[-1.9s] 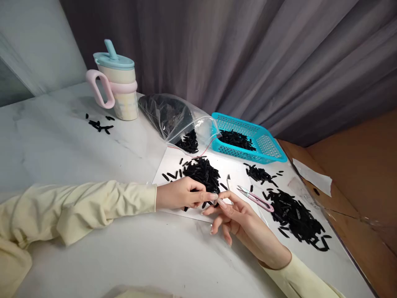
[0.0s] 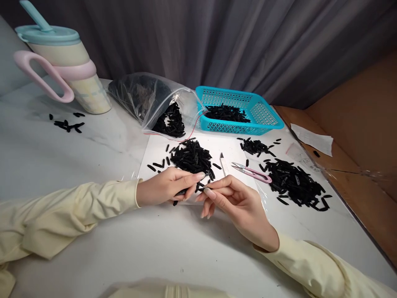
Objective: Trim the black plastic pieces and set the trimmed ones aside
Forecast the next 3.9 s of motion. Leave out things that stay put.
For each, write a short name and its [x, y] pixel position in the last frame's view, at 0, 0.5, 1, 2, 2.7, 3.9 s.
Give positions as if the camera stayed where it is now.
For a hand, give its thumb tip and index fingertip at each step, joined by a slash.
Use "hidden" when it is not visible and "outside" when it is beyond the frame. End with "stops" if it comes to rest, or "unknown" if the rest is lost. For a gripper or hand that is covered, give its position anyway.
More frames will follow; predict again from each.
left hand: [204, 174]/[185, 199] [205, 178]/[186, 198] [203, 179]/[187, 196] [202, 178]/[192, 198] [201, 180]/[198, 200] [204, 186]/[206, 200]
right hand: [210, 191]/[211, 194] [213, 190]/[206, 190] [214, 188]/[206, 189] [208, 197]/[202, 194] [211, 193]/[204, 190] [211, 192]/[208, 187]

